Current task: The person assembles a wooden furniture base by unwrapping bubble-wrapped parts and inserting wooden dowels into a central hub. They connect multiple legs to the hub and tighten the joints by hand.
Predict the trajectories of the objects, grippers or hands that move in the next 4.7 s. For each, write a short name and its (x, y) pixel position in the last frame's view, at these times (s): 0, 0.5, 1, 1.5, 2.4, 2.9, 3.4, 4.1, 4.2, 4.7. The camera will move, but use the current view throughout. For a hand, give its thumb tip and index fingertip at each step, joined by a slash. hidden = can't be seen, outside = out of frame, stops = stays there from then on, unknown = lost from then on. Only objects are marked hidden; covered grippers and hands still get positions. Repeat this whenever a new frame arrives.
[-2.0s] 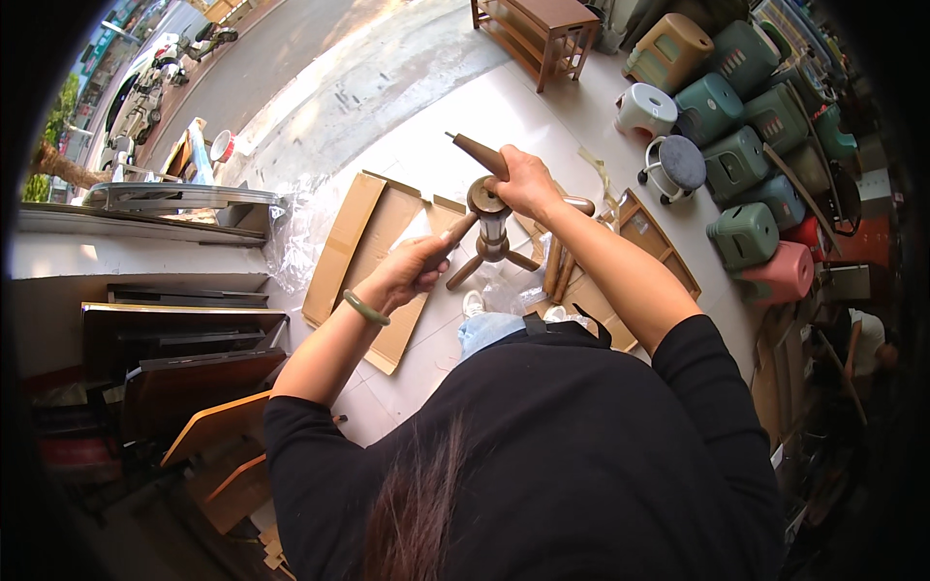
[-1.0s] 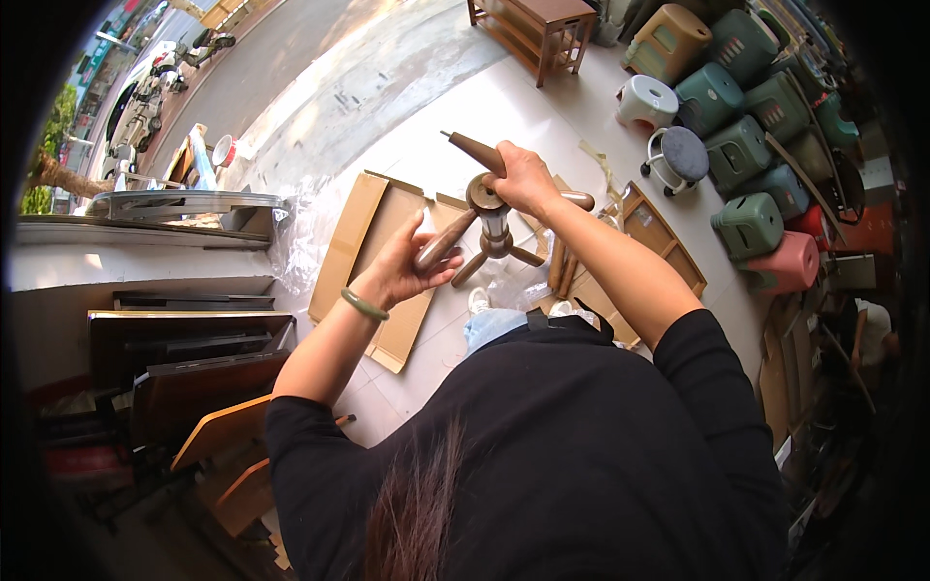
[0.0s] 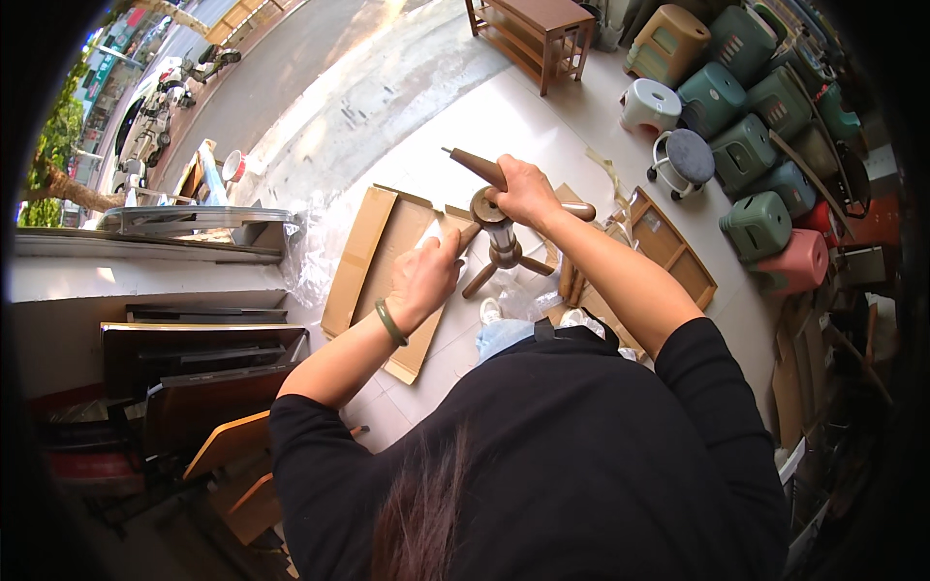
left hand: (459, 260)/(457, 238) (440, 237)/(476, 253) (446, 245)/(440, 233) (457, 256)/(443, 255) (444, 264)/(435, 259) (424, 246)/(445, 264) (451, 272)/(438, 254) (463, 265)/(461, 229) (449, 244)/(458, 236) (462, 266)/(461, 227)

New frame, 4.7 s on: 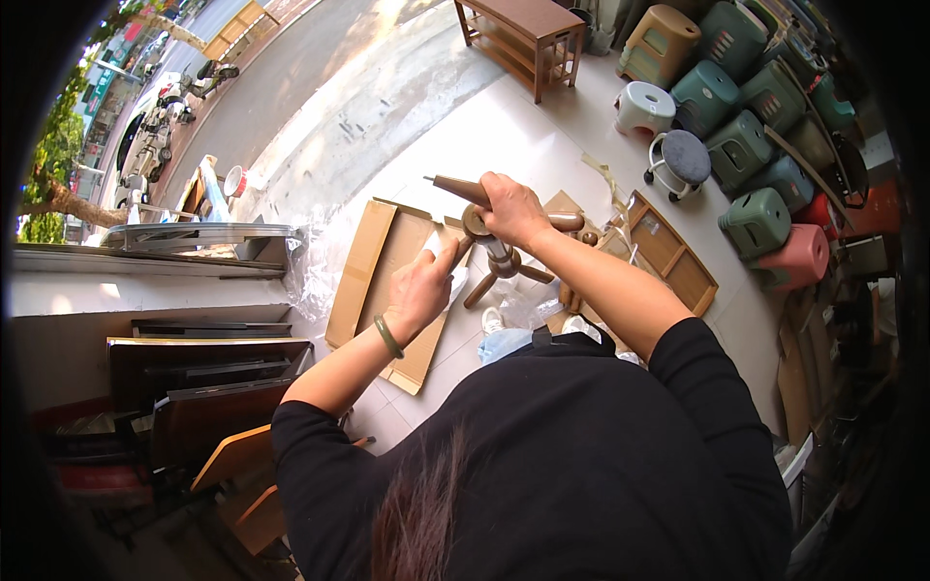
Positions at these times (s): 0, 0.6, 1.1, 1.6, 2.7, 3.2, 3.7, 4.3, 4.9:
tapered brown wooden peg: (459, 250) (454, 255) (446, 263) (445, 267) (459, 249) (452, 259) (445, 263) (456, 253) (455, 255)
left hand: (456, 278)/(454, 240) (454, 269)/(460, 252) (425, 254)/(456, 273) (426, 258)/(452, 264) (450, 275)/(450, 246) (445, 257)/(471, 259) (439, 243)/(463, 258) (446, 255)/(455, 258) (459, 268)/(448, 248)

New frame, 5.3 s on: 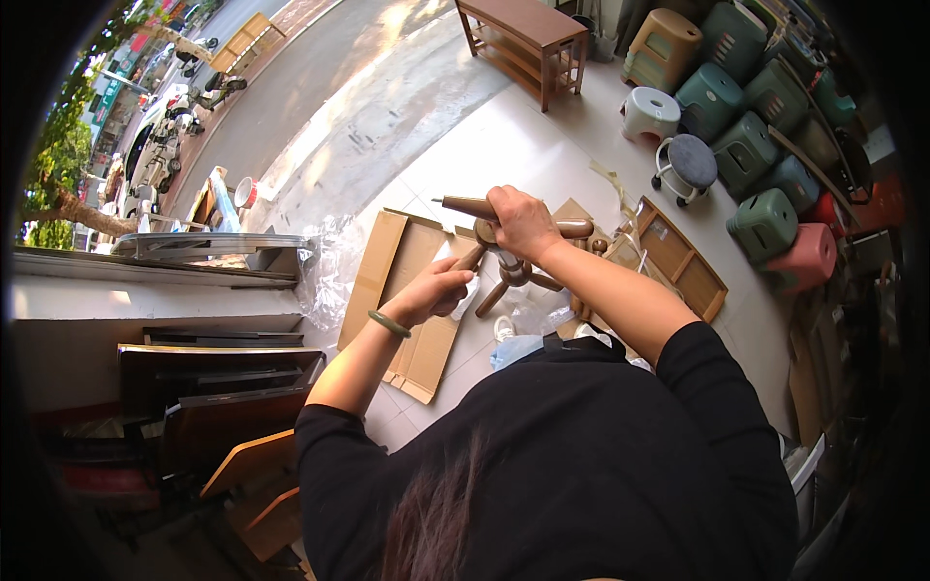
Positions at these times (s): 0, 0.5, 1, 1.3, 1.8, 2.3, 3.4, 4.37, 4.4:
tapered brown wooden peg with screw tip: (475, 208) (477, 206) (481, 205) (483, 204) (485, 204) stops
wooden stand column with hub and legs: (503, 254) (496, 253) (489, 257) (489, 254) (487, 257) (485, 254) (480, 243) stops
left hand: (471, 273)/(474, 268) (459, 259)/(485, 267) (476, 277)/(470, 271) (477, 260)/(490, 268) (486, 272)/(480, 274) (483, 277)/(481, 273) (500, 276)/(488, 278) (492, 277)/(483, 284) (492, 277)/(483, 284)

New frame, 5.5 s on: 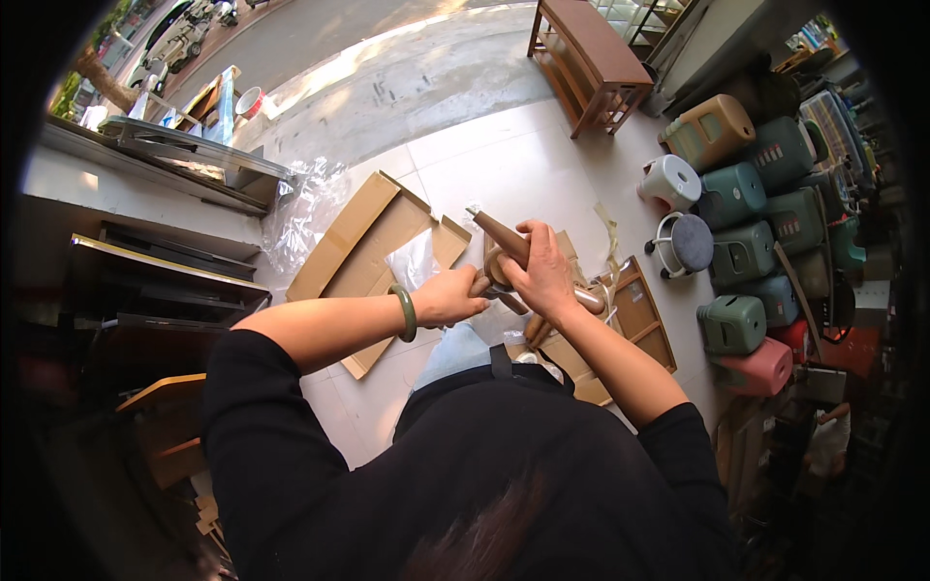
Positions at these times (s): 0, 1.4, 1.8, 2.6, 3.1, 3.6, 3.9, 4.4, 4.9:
tapered brown wooden peg: (478, 286) (456, 300) stops
tapered brown wooden peg with screw tip: (503, 237) (507, 203) (507, 200) (508, 207) stops
wooden stand column with hub and legs: (498, 276) (489, 242) stops
left hand: (486, 299)/(468, 289) (509, 225)/(521, 219) (518, 222)/(523, 225) (522, 174)/(517, 173) (527, 176)/(503, 174) (527, 176)/(501, 178) (527, 176)/(498, 177) (522, 178)/(498, 178) (525, 156)/(512, 175)
right hand: (505, 256)/(523, 230) (490, 185)/(492, 175) (501, 180)/(495, 178) (508, 184)/(499, 180) (504, 193)/(500, 190) (500, 204)/(505, 205) (500, 201)/(502, 207) (500, 211)/(502, 213) (493, 271)/(523, 245)

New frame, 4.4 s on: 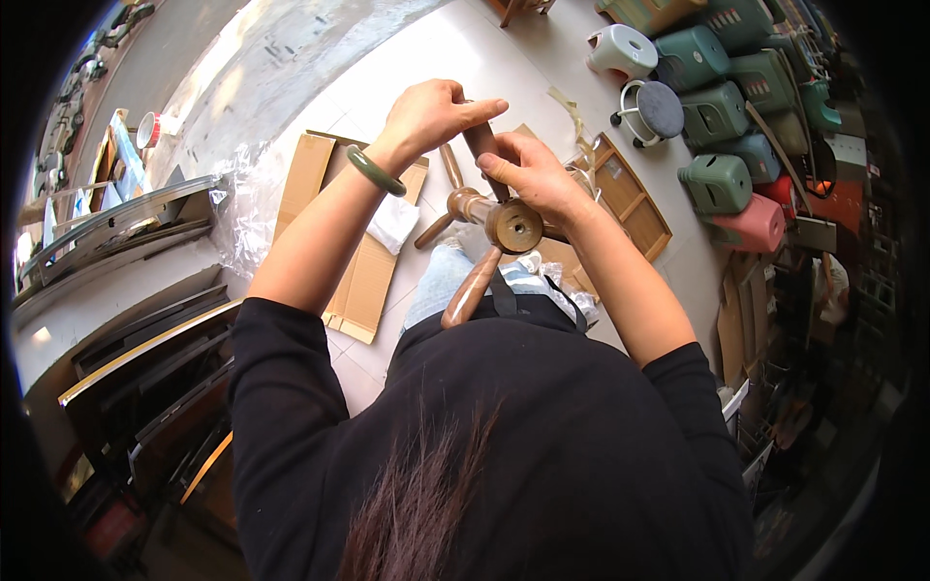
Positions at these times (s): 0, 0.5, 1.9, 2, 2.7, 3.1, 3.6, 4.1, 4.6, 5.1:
left hand: (493, 112)/(460, 116) (494, 89)/(483, 115) (473, 69)/(476, 108) (473, 75)/(482, 105) (490, 70)/(490, 104) (480, 74)/(487, 101) (473, 72)/(468, 110) (500, 114)/(485, 109) (497, 86)/(491, 92) (474, 75)/(486, 104)
right hand: (480, 161)/(479, 157) (493, 233)/(517, 192) (488, 221)/(512, 180) (487, 221)/(512, 181) (487, 221)/(516, 171) (488, 220)/(517, 170) (490, 207)/(507, 176) (489, 188)/(491, 179) (478, 179)/(495, 165) (487, 187)/(499, 183)

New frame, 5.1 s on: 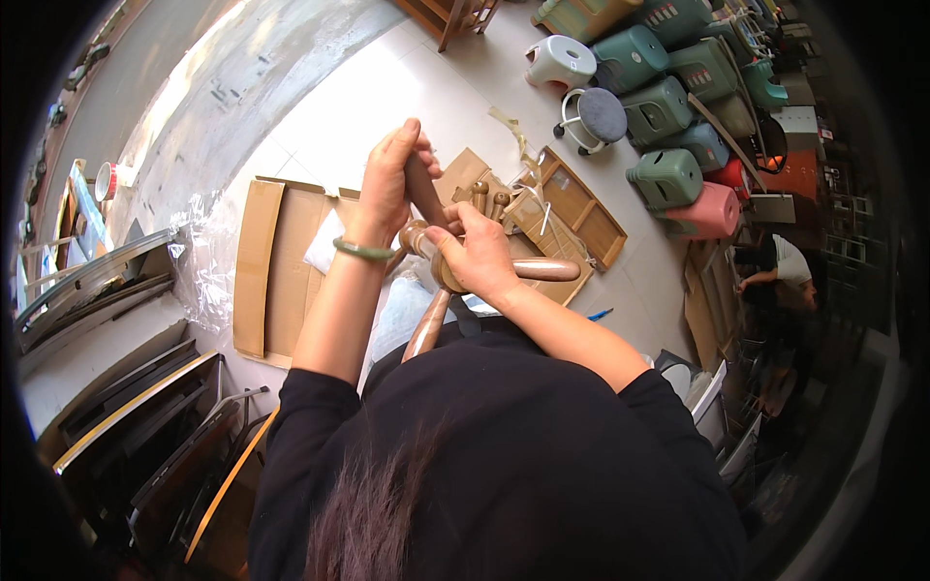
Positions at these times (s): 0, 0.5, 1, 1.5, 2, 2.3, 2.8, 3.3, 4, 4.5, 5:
tapered brown wooden peg with screw tip: (421, 189) (425, 200) (424, 200) (430, 208) (421, 191) (420, 189) (424, 189) (425, 186) (421, 191) (423, 198) (423, 202)
wooden stand column with hub and legs: (430, 250) (436, 251) (437, 252) (444, 267) (441, 257) stops
left hand: (405, 119)/(419, 147) (394, 112)/(406, 161) (396, 110)/(408, 152) (408, 129)/(417, 152) (427, 157)/(413, 157) (416, 173)/(407, 152) (423, 175)/(416, 153) (418, 176)/(414, 151) (418, 164)/(414, 143) (415, 122)/(417, 152) (409, 107)/(411, 152)
right hand: (429, 230)/(442, 223) (431, 231)/(438, 214) (424, 230)/(435, 204) (423, 234)/(435, 218) (421, 236)/(439, 217) (428, 223)/(425, 215) (429, 223)/(429, 209) (429, 218)/(429, 206) (425, 223)/(434, 209) (436, 215)/(427, 212) (434, 219)/(427, 215)

